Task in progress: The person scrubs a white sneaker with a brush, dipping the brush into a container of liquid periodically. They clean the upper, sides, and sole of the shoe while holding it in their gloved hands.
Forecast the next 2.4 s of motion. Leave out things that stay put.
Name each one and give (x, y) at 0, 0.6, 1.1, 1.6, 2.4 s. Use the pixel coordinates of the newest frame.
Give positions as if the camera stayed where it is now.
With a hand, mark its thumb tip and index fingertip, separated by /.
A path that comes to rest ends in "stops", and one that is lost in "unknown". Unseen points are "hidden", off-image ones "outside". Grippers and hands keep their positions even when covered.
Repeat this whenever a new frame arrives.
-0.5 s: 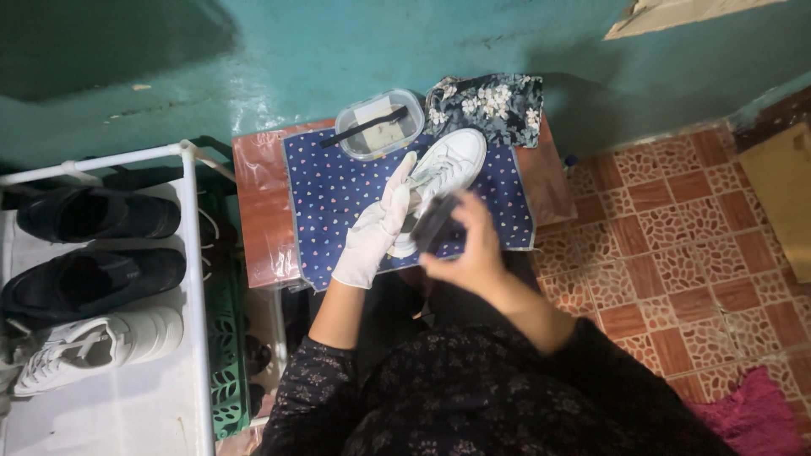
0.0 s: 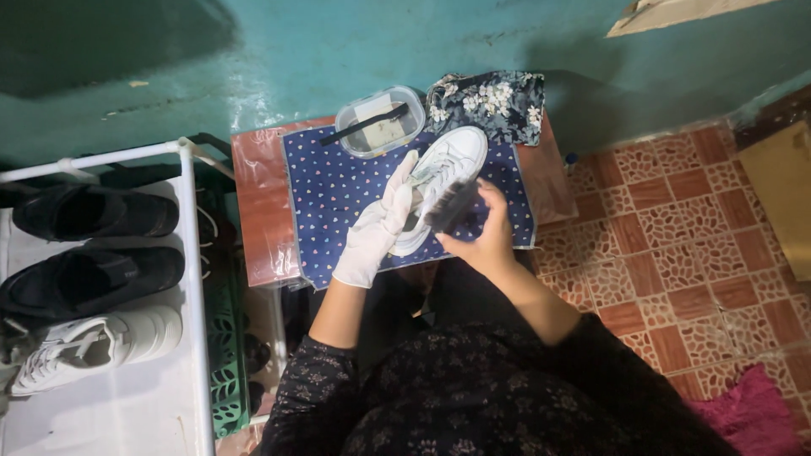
black scrub brush: (454, 206) (457, 197) (497, 176) (462, 195) (467, 186)
right hand: (440, 233)/(480, 190) (438, 223)/(484, 176) (477, 202)/(535, 157) (441, 223)/(492, 179) (446, 210)/(494, 167)

